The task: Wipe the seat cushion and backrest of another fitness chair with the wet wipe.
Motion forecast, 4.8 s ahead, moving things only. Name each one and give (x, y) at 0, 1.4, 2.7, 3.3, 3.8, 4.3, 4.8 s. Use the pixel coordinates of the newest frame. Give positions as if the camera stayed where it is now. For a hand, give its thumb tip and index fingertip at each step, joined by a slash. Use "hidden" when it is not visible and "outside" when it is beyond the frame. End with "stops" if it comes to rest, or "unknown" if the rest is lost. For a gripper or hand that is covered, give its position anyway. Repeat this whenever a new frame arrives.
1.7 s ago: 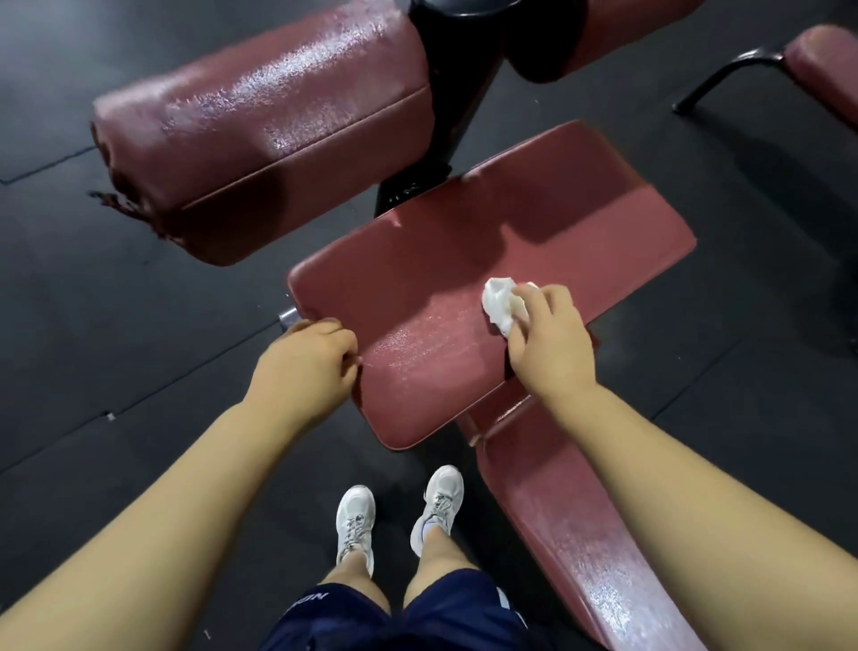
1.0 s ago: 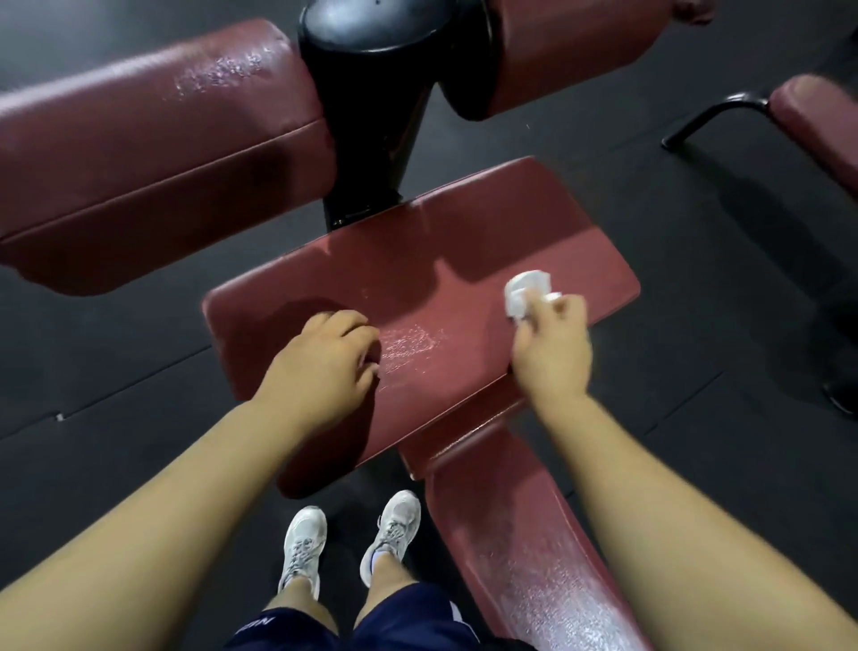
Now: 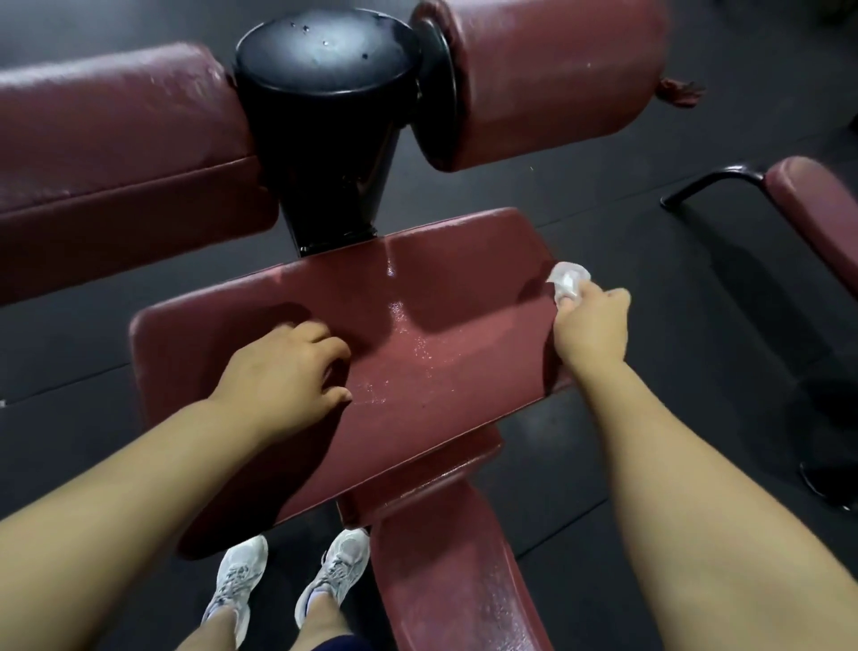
white wet wipe: (567, 281) (332, 278) (354, 368) (319, 278) (211, 297) (170, 409) (195, 488)
left hand: (359, 394)/(351, 356) (350, 378)/(340, 321) (200, 436)/(198, 377) (171, 437)/(169, 381) (134, 459)/(147, 413) (81, 424)/(105, 388) (136, 447)/(182, 413)
right hand: (569, 296)/(571, 285) (344, 303)/(330, 289) (392, 385)/(376, 354) (346, 300)/(333, 272) (232, 321)/(208, 312) (213, 439)/(180, 418) (202, 543)/(200, 492)

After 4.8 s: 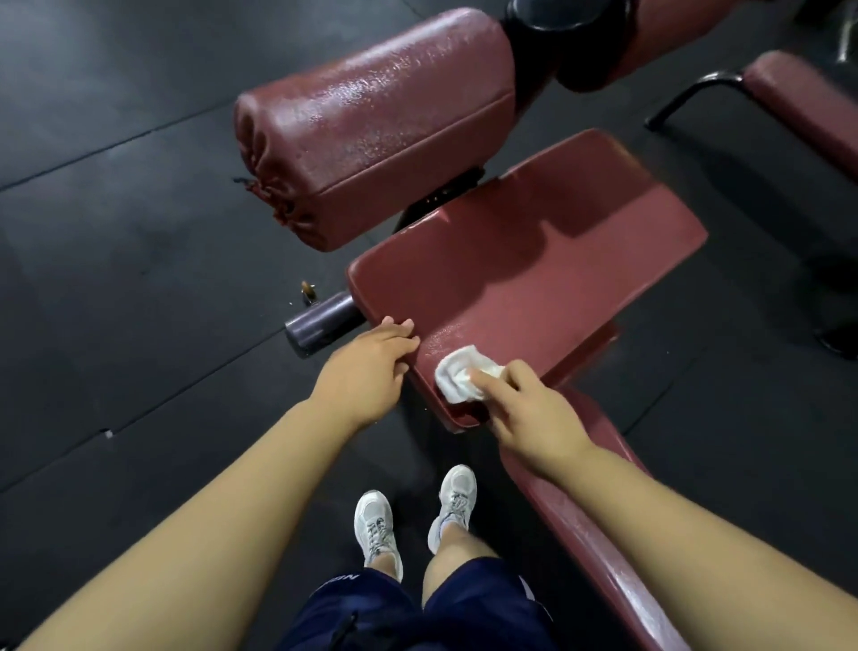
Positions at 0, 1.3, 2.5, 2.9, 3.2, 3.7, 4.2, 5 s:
white wet wipe: (464, 373) (325, 288) (525, 425) (508, 413) (558, 372) (662, 284) (685, 198) (644, 220)
left hand: (399, 360)/(418, 331) (267, 379)/(267, 367) (423, 377)/(439, 352) (444, 367)/(448, 354) (472, 356)/(472, 337) (548, 305)/(554, 277) (555, 281)/(560, 265) (559, 293)/(559, 274)
right hand: (485, 408)/(469, 375) (353, 310)/(351, 294) (533, 436)/(536, 430) (504, 417)/(501, 416) (552, 370)/(543, 373) (651, 296)/(640, 297) (698, 222)/(693, 200) (666, 229)/(643, 219)

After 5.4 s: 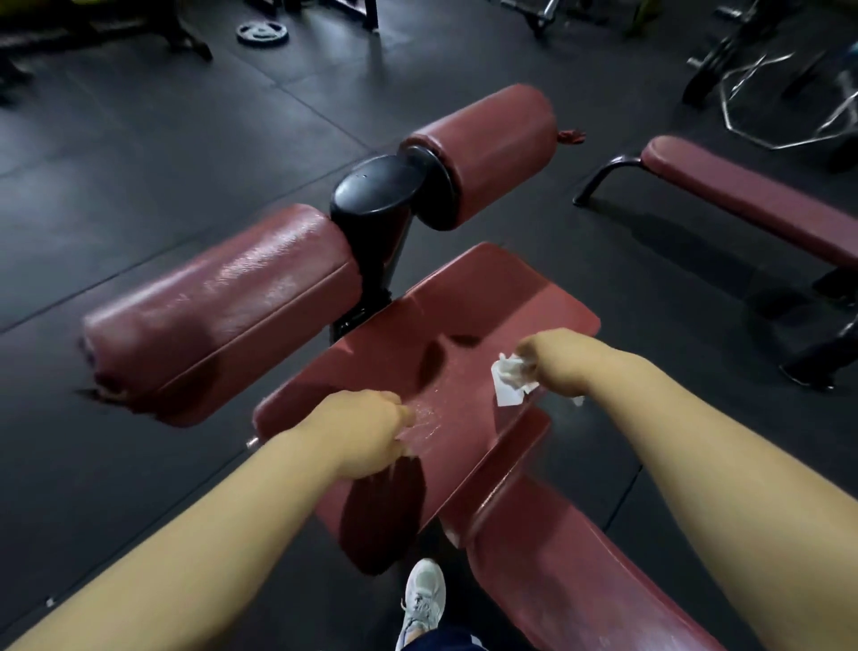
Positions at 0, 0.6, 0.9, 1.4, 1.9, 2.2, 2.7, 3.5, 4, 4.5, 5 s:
white wet wipe: (512, 377) (299, 347) (308, 239) (279, 242) (270, 260) (218, 279) (313, 247) (207, 276) (296, 200) (211, 268) (248, 234)
maroon roller pad with gathered end: (225, 311) (225, 311) (225, 311) (242, 306) (239, 304) (257, 313) (268, 319) (271, 322) (281, 317) (267, 310) (261, 310)
left hand: (410, 439)/(419, 413) (195, 480)/(223, 435) (118, 395)/(118, 331) (121, 393)/(135, 315) (66, 375)/(123, 323) (77, 346)/(118, 308) (96, 339)/(134, 305) (111, 359)/(134, 300) (118, 341)/(139, 301) (67, 348)/(155, 278) (71, 356)/(160, 270)
right hand: (539, 373)/(527, 374) (325, 346)/(318, 365) (322, 252)/(331, 234) (285, 259)/(284, 232) (277, 276)/(277, 244) (213, 299)/(220, 288) (310, 255)/(322, 257) (205, 295)/(211, 282) (286, 202)/(310, 197) (208, 282)/(221, 263) (255, 237)/(265, 223)

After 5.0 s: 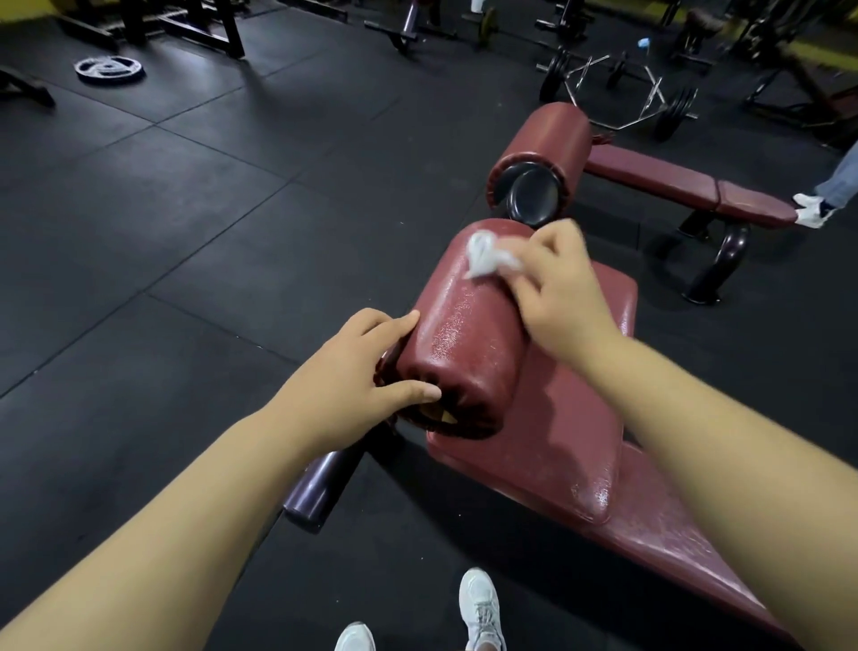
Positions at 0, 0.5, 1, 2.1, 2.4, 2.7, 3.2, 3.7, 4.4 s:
white wet wipe: (488, 255) (470, 337) (475, 323) (527, 233) (472, 328) (506, 221) (488, 245) (461, 344) (496, 252)
left hand: (450, 389)/(420, 306) (408, 374)/(405, 324) (433, 380)/(420, 320) (426, 371)/(408, 328) (396, 366)/(398, 356) (458, 386)/(432, 326) (405, 358)/(403, 340) (446, 408)/(421, 313) (411, 372)/(415, 319)
right hand: (510, 255)/(497, 243) (487, 347)/(464, 315) (489, 343)/(473, 316) (539, 242)/(524, 243) (490, 346)/(472, 320) (521, 223)/(508, 209) (509, 252)/(497, 235) (486, 352)/(470, 318) (515, 263)/(500, 246)

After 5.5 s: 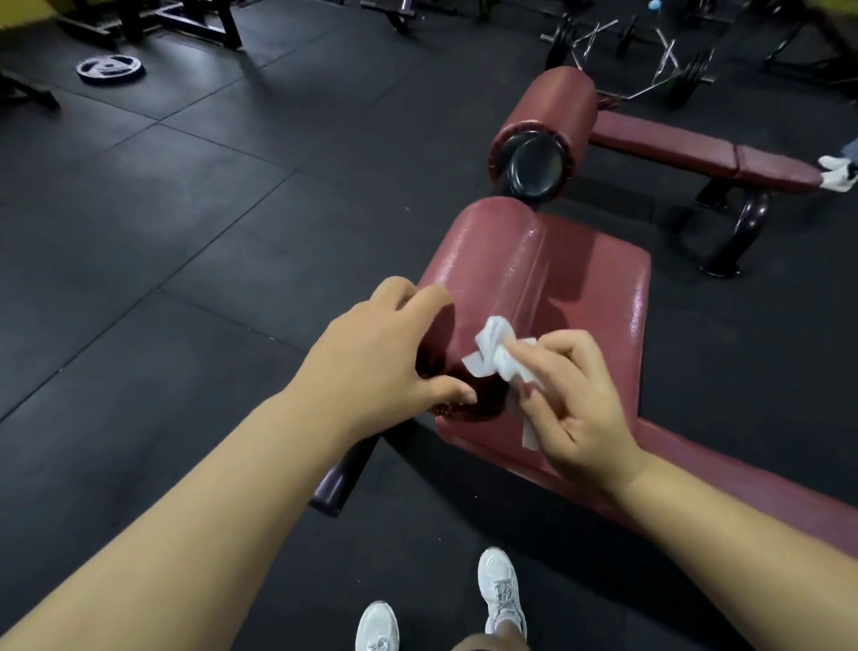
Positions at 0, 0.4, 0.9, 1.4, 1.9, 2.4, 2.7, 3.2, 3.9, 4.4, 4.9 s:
white wet wipe: (497, 352) (542, 193) (528, 223) (511, 355) (483, 279) (281, 239) (135, 222) (212, 116) (310, 24) (363, 26) (498, 21)
maroon roller pad with gathered end: (480, 298) (470, 307) (474, 307) (467, 309) (462, 299) stops
left hand: (481, 391)/(454, 295) (425, 358)/(410, 305) (423, 353)/(419, 302) (433, 370)/(429, 311) (385, 356)/(383, 328) (124, 297)/(134, 264) outside (93, 108)/(110, 99) (258, 28)/(276, 29) (343, 17)/(364, 23) (467, 32)/(492, 41)
right hand: (521, 365)/(507, 329) (554, 208)/(547, 187) (541, 233)/(529, 214) (529, 372)/(505, 351) (501, 279)/(474, 271) (277, 223)/(275, 237) (131, 204)/(134, 224) (206, 101)/(209, 115) (315, 34)/(315, 25) (361, 37)/(361, 20) (488, 45)/(489, 14)

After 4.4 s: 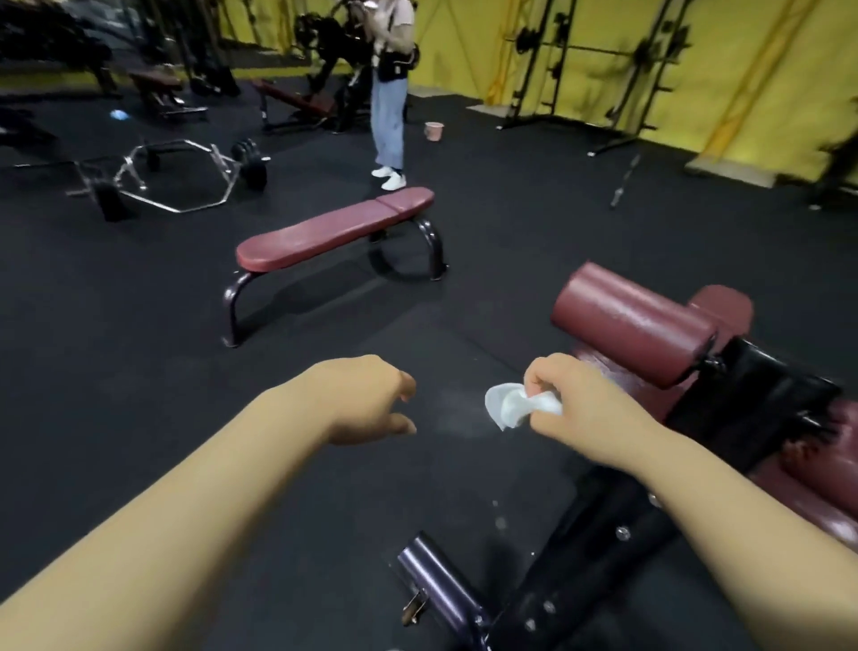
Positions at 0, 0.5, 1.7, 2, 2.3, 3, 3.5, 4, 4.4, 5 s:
white wet wipe: (516, 405) (636, 290) (661, 301) (597, 271) (694, 312) (698, 320) (643, 292) (593, 274) (666, 308) (667, 306)
maroon roller pad with black end cap: (633, 323) (633, 323) (612, 320) (635, 325) (618, 311) (622, 325) (621, 327) (629, 323) (622, 314) (625, 317)
left hand: (417, 421)/(410, 395) (524, 306)/(526, 293) (569, 273)/(605, 269) (568, 274)/(599, 267) (571, 262)/(591, 261) (580, 264)/(598, 279) (574, 271)/(611, 277) (579, 271)/(618, 270) (572, 265)/(618, 264) (572, 268)/(621, 267)
right hand: (536, 418)/(539, 404) (629, 311)/(628, 291) (652, 298)/(677, 295) (588, 268)/(609, 272) (690, 308)/(717, 309) (690, 316)/(716, 324) (635, 294)/(650, 295) (586, 273)/(596, 277) (662, 303)/(675, 312) (662, 302)/(673, 311)

